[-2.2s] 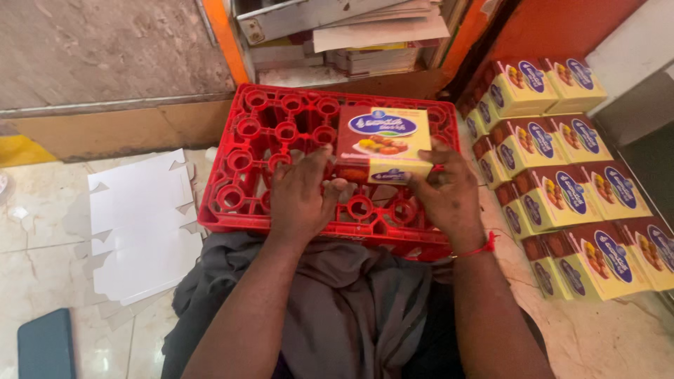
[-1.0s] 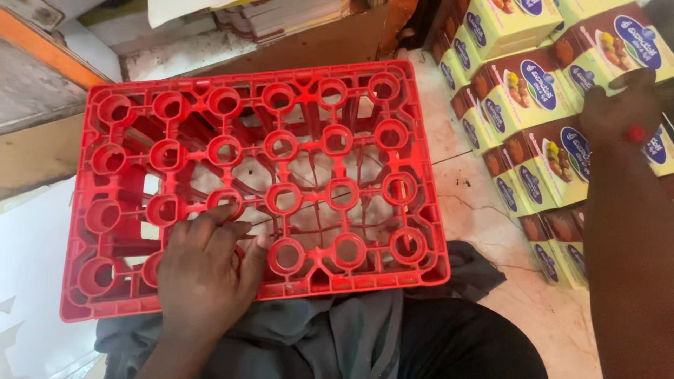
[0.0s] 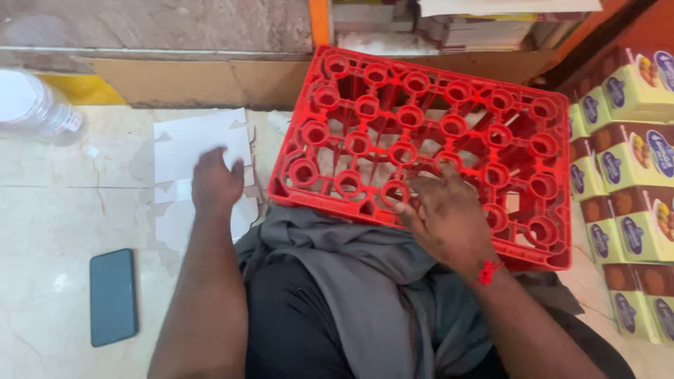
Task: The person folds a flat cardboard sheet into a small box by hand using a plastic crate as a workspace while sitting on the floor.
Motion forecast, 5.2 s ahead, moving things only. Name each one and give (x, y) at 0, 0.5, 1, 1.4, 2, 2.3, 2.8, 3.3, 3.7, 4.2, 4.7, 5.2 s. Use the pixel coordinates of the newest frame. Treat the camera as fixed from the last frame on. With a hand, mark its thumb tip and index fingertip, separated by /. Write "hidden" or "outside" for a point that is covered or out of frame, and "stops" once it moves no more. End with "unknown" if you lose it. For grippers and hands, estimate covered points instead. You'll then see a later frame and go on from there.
white die-cut cardboard sheet: (200, 171) (219, 163) (209, 127) (284, 60) (512, 156) (509, 168) (508, 176) (514, 181) (513, 181) (513, 179) (506, 163) (509, 170)
left hand: (246, 157)/(224, 143) (262, 214)/(249, 197) (212, 160)/(203, 167) (258, 168)/(248, 169) (420, 204)/(421, 199) (422, 207)/(423, 202) (424, 186)/(426, 170) (418, 180)/(420, 142) (398, 181)/(395, 141) (400, 184)/(394, 143) (403, 182)/(400, 147) (400, 183)/(401, 150)
right hand: (395, 205)/(410, 177) (409, 198)/(423, 187) (407, 201)/(426, 184) (419, 198)/(428, 189) (478, 209)/(482, 184) (458, 215)/(452, 200) (443, 202)/(458, 175) (404, 246)/(434, 177) (418, 246)/(444, 180) (439, 245)/(465, 184) (387, 240)/(419, 171) (445, 237)/(459, 181)

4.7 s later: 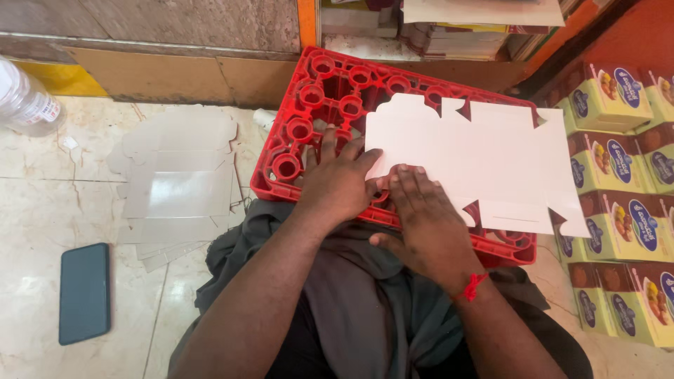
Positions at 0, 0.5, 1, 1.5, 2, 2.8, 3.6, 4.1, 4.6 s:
white die-cut cardboard sheet: (473, 161) (476, 168) (477, 161) (477, 159) (470, 167) (464, 172) (448, 166) (438, 176) (429, 169)
left hand: (382, 184)/(378, 152) (379, 185)/(379, 154) (378, 185)/(378, 155) (367, 157)/(362, 145) (423, 209)/(410, 195) (429, 233)/(415, 195) (419, 207)/(410, 190) (424, 211)/(428, 202) (413, 212)/(413, 204)
right hand: (370, 239)/(396, 172) (424, 233)/(434, 181) (426, 226)/(438, 180) (425, 226)/(438, 175) (458, 232)/(455, 199) (440, 203)/(437, 188) (443, 206)/(447, 200) (443, 208)/(443, 203) (468, 237)/(452, 206)

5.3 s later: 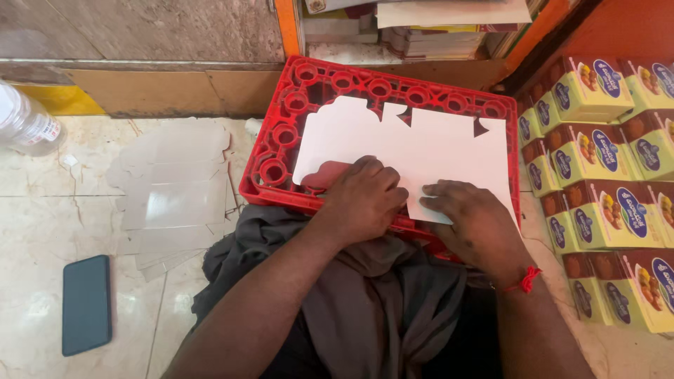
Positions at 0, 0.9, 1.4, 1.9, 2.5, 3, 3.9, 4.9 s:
white die-cut cardboard sheet: (405, 161) (408, 155) (409, 150) (403, 149) (399, 149) (401, 147) (355, 148) (352, 147)
left hand: (395, 204)/(394, 201) (410, 228)/(405, 202) (399, 215)/(389, 197) (401, 229)/(393, 195) (404, 228)/(385, 191) (404, 222)/(381, 191) (422, 237)/(408, 200) (419, 227)/(411, 203)
right hand: (435, 228)/(425, 201) (439, 224)/(425, 198) (436, 198)/(444, 193) (436, 186)/(440, 181) (398, 228)/(402, 186) (450, 228)/(450, 194) (451, 238)/(445, 208) (447, 216)/(441, 204)

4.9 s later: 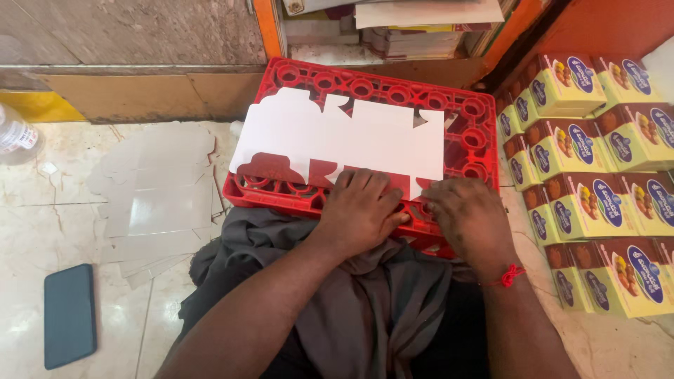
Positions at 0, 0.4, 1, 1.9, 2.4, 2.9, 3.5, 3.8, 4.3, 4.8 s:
white die-cut cardboard sheet: (339, 143) (314, 149) (316, 153) (430, 156) (379, 156) (372, 151) (354, 150) (341, 151) (344, 151) (351, 158)
left hand: (407, 219)/(398, 196) (400, 215)/(403, 198) (405, 214)/(385, 216) (370, 186)/(370, 173) (293, 137)/(268, 129) (399, 235)/(398, 187) (334, 210)/(344, 185) (391, 223)/(387, 208) (401, 175)/(396, 167) (400, 179)/(390, 159)
right hand: (434, 208)/(428, 196) (427, 205)/(421, 198) (414, 209)/(422, 207) (456, 232)/(453, 215) (436, 195)/(448, 163) (424, 201)/(439, 172) (447, 211)/(445, 183) (431, 210)/(435, 183) (437, 187)/(438, 182) (365, 240)/(404, 184)

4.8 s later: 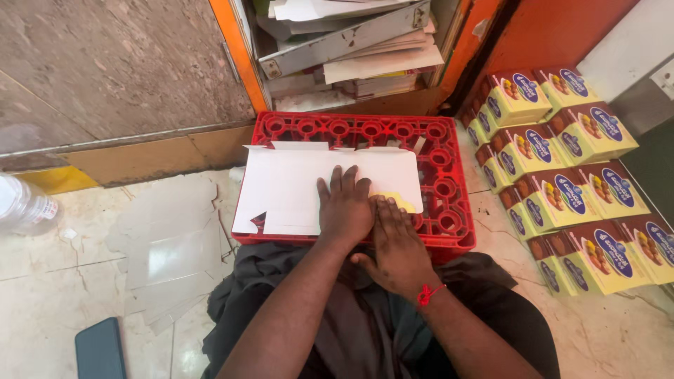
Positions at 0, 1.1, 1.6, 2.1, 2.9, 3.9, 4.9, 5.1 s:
white die-cut cardboard sheet: (330, 187) (315, 186) (315, 185) (315, 182) (321, 184) (318, 183) (322, 180) (322, 180)
left hand: (375, 200)/(364, 184) (348, 205)/(351, 188) (340, 205)/(345, 186) (342, 207)/(345, 184) (348, 205)/(348, 192) (346, 207)/(345, 195) (341, 222)/(341, 200) (339, 205)/(341, 194)
right hand: (350, 256)/(377, 203) (351, 247)/(374, 200) (336, 251)/(346, 196) (339, 253)/(358, 199) (348, 246)/(361, 198) (339, 250)/(359, 197) (347, 247)/(362, 196) (348, 245)/(363, 195)

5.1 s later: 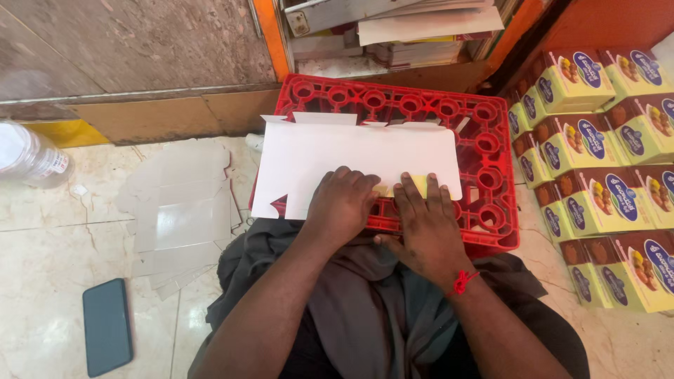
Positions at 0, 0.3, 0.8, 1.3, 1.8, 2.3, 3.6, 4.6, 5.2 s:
white die-cut cardboard sheet: (357, 164) (357, 162) (357, 163) (353, 164) (355, 163) (357, 165) (385, 156) (392, 157) (397, 159)
left hand: (373, 195)/(377, 182) (373, 192)/(362, 161) (373, 191)/(353, 158) (357, 196)/(358, 170) (358, 197)/(357, 174) (358, 192)/(356, 184) (367, 232)/(367, 194) (363, 178)/(355, 171) (368, 188)/(346, 148)
right hand: (379, 239)/(402, 186) (379, 237)/(401, 185) (374, 235)/(394, 190) (373, 232)/(382, 194) (356, 243)/(371, 198) (365, 236)/(376, 188) (381, 243)/(387, 186) (387, 229)/(400, 183) (370, 242)/(378, 185)

